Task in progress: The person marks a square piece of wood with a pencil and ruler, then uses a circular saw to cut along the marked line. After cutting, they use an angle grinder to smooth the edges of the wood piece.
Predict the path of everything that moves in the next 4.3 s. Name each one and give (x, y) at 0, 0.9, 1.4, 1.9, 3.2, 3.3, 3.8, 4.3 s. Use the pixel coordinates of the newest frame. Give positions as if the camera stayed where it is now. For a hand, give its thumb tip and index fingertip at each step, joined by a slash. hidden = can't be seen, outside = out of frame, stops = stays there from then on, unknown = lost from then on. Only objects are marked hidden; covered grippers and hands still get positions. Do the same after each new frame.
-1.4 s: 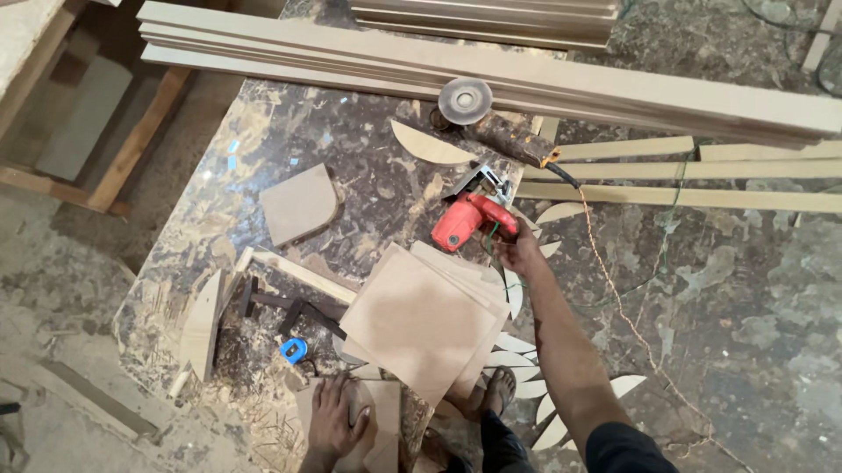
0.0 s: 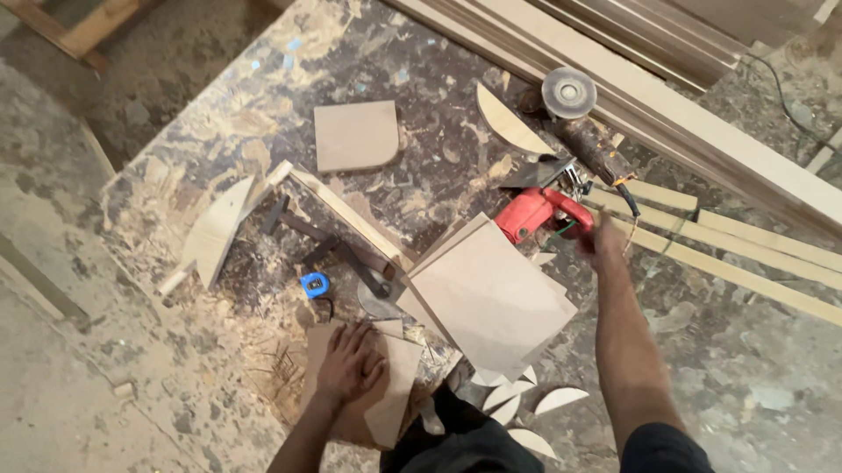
red circular saw: (542, 204) (739, 456) outside outside outside outside outside outside
square wooden board with pencil marks: (368, 384) outside outside outside outside outside outside outside
left hand: (381, 364)/(371, 337) (431, 460)/(425, 429) outside/(386, 454) outside outside/(443, 445) outside/(453, 454) outside outside
right hand: (604, 202)/(588, 219) (767, 450)/(767, 441) outside outside outside outside outside outside

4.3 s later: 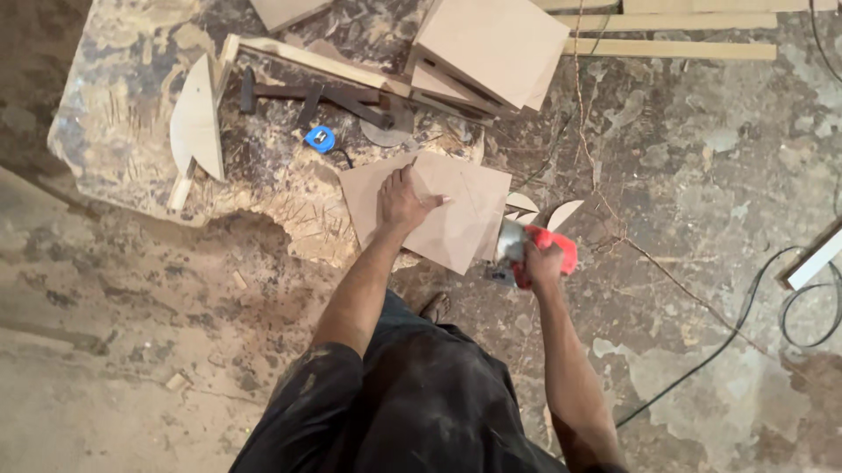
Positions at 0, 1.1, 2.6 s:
red circular saw: (533, 254) (483, 259) (550, 341)
square wooden board with pencil marks: (454, 210) (408, 215) (464, 234)
left hand: (446, 200)/(406, 160) (392, 211)/(368, 171) (457, 211)/(449, 187)
right hand: (524, 233)/(526, 244) (464, 246)/(471, 241) (568, 344)/(566, 340)

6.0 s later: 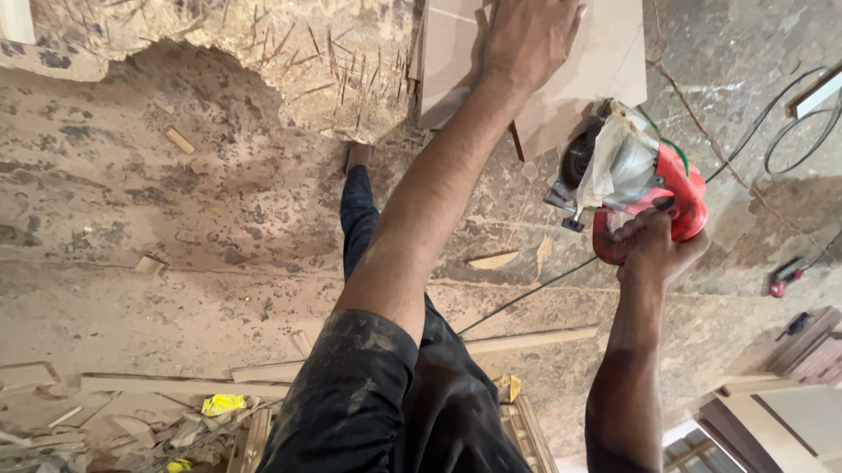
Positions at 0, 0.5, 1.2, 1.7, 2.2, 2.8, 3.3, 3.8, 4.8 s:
red circular saw: (629, 181) (643, 174) (663, 161) (679, 146) (682, 133) (696, 118) (701, 105) (715, 81) (730, 51)
square wooden board with pencil marks: (575, 66) (582, 56) (593, 36) (600, 21) (594, 19) (595, 3) outside outside outside
left hand: (556, 14)/outside (587, 7)/outside outside outside outside outside outside outside outside
right hand: (654, 210)/(660, 200) (668, 204)/(670, 198) (690, 191)/(689, 191) (708, 176)/(704, 175) (712, 162)/(709, 159) (727, 140)/(723, 142) (734, 131)/(728, 131) (751, 107)/(742, 108) (770, 76)/(759, 71)

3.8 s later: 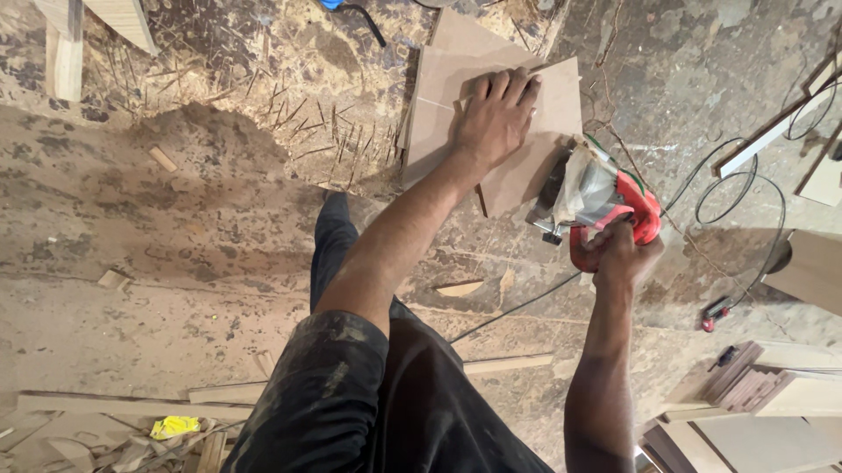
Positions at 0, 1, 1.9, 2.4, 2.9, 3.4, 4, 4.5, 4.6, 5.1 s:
red circular saw: (597, 202) (604, 188) (617, 158) (638, 126) (691, 177) (736, 168) (762, 147) (791, 164) (788, 176) (805, 185)
square wooden board with pencil marks: (522, 133) (523, 126) (523, 117) (528, 119) (568, 140) (648, 109) (655, 116) (626, 120) (613, 119) (583, 116)
left hand: (531, 113)/(533, 78) (531, 106)/(534, 70) (532, 102)/(536, 62) (537, 98)/(540, 60) (575, 119)/(582, 80) (653, 88)/(661, 55) (657, 97)/(665, 73) (643, 147)/(601, 87) (625, 144)/(579, 85) (584, 145)/(523, 95)
right hand: (618, 223)/(613, 223) (628, 206)/(621, 202) (644, 170)/(648, 147) (675, 133)/(669, 141) (746, 194)/(749, 190) (792, 175)/(796, 172) (829, 155)/(830, 155) outside/(841, 168) outside outside

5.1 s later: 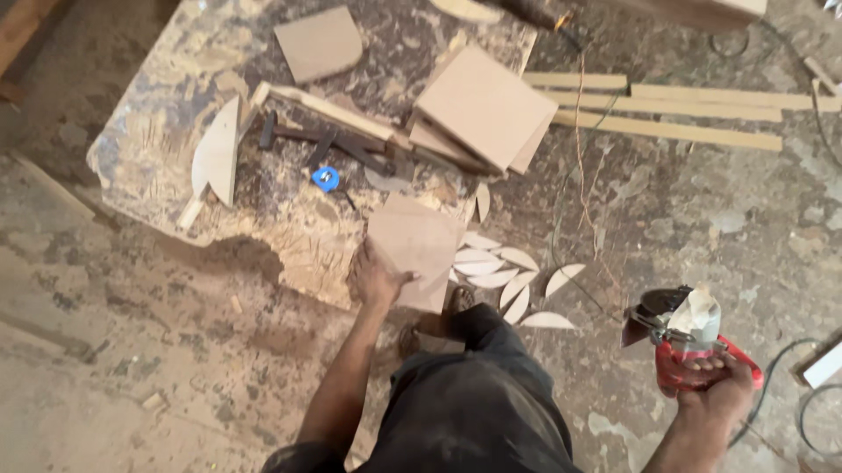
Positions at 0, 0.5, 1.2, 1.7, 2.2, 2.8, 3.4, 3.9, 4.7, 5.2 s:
red circular saw: (688, 339) (688, 106) (528, 7) (547, 2) stops
square wooden board with pencil marks: (414, 252) (429, 233) (444, 193) (449, 183) (435, 199) (431, 208) (437, 207) stops
square wooden board: (401, 221) (428, 211) (459, 201) (451, 208) (444, 215) (440, 222) (440, 223) (439, 221) (433, 226) (416, 217)
left hand: (420, 274)/(362, 234) (439, 245)/(385, 205) (444, 179)/(411, 158) (470, 172)/(412, 150) (437, 225)/(390, 199) (403, 247)/(386, 223) (393, 236)/(394, 217) (403, 233)/(405, 212) (417, 230)/(411, 208) (460, 232)/(453, 204)
right hand: (730, 348)/(725, 346) (727, 102)/(724, 105) outside outside (513, 169)/(516, 151) (468, 222)/(458, 169) (473, 186)/(466, 170) (479, 186)/(471, 171) (490, 187)/(477, 160) (471, 208)/(474, 197)

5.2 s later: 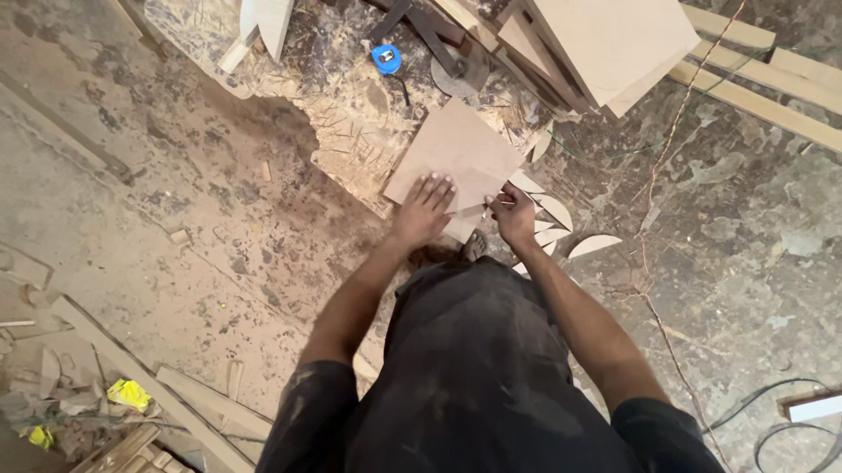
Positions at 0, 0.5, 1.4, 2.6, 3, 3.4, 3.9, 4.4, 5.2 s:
angle grinder: outside outside outside outside outside (816, 304) (698, 311) (556, 260) (552, 246)
square wooden board with pencil marks: (457, 160) (474, 178) (451, 158) (483, 134) (483, 134) (483, 134) (483, 134) (483, 134) (488, 164)
left hand: (460, 210)/(464, 174) (444, 228)/(453, 195) (478, 172)/(450, 139) (607, 147)/(583, 133) (723, 252)/(726, 205) (673, 348)/(680, 337) (575, 309)/(581, 282) (471, 235)/(477, 231) (522, 140)/(522, 107)
right hand: (481, 187)/(492, 173) (513, 183)/(513, 172) (734, 57)/(739, 55) (774, 68)/(781, 59) (779, 185)/(811, 169) (818, 310)/(782, 262) (711, 312)/(708, 286) (578, 278)/(586, 273) (545, 251)/(551, 240)

